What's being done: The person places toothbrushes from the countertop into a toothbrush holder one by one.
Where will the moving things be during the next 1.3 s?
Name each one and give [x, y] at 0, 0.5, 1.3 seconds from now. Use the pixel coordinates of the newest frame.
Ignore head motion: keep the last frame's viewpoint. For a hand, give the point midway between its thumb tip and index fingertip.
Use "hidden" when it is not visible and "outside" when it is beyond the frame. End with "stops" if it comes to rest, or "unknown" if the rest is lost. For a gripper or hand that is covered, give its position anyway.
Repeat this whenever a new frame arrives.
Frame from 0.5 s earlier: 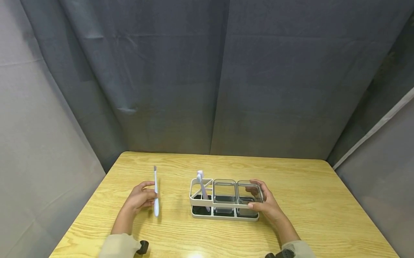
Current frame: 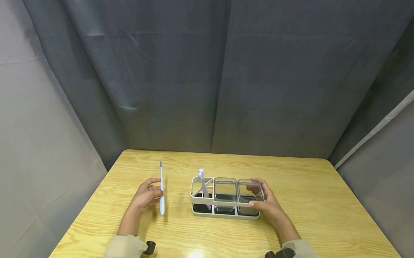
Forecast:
light blue toothbrush: [162, 188] [167, 185] [181, 179]
left hand: [170, 185] [175, 182] [188, 176]

